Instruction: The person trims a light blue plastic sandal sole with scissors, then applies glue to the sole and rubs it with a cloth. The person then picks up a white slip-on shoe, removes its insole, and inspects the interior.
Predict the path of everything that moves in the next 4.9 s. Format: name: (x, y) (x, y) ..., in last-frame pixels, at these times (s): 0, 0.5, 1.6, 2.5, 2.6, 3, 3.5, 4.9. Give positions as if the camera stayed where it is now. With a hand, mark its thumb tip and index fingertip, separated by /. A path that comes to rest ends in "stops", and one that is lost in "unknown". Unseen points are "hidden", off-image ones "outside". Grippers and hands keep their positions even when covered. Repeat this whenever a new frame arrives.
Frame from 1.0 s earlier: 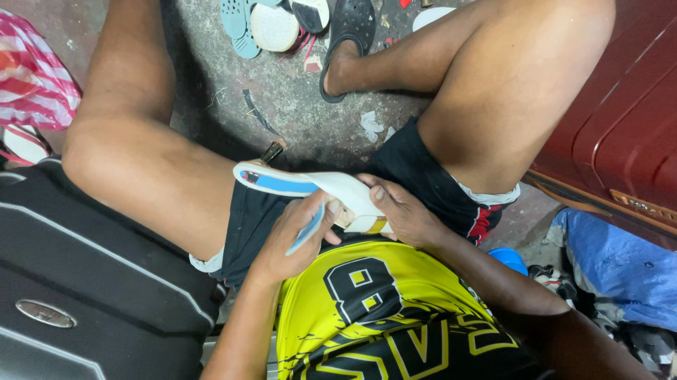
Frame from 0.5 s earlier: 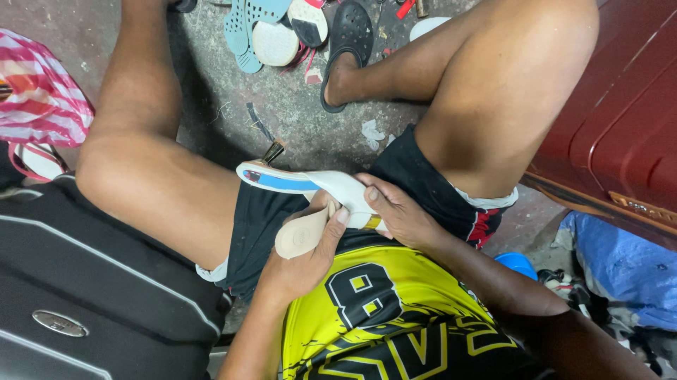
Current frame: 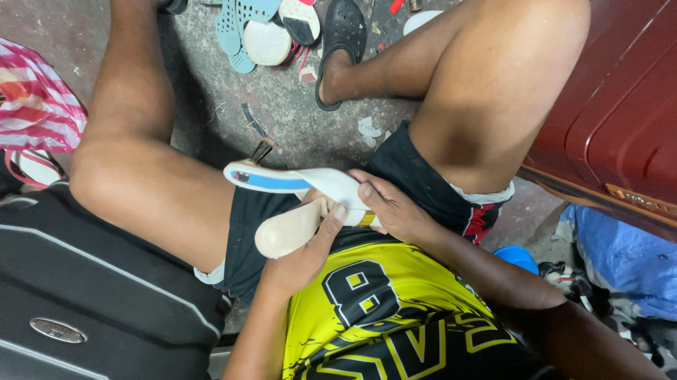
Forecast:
white slip-on shoe with blue interior: (320, 186) (315, 195) (318, 180) (324, 158) (324, 153) (334, 149) (334, 148) (287, 163)
beige insole: (296, 226) (291, 225) (304, 213) (292, 182) (290, 180) (189, 183) (91, 120) outside
left hand: (338, 214)/(339, 212) (323, 215)/(330, 217) (339, 216)/(338, 220) (291, 180)/(303, 171) (289, 178)/(304, 178) (166, 170)/(198, 161) outside/(34, 107) outside
right hand: (362, 184)/(346, 178) (356, 192)/(331, 189) (360, 179)/(347, 171) (368, 153)/(345, 158) (370, 151)/(347, 159) (377, 146)/(351, 157) (380, 145)/(353, 155) (317, 145)/(315, 153)

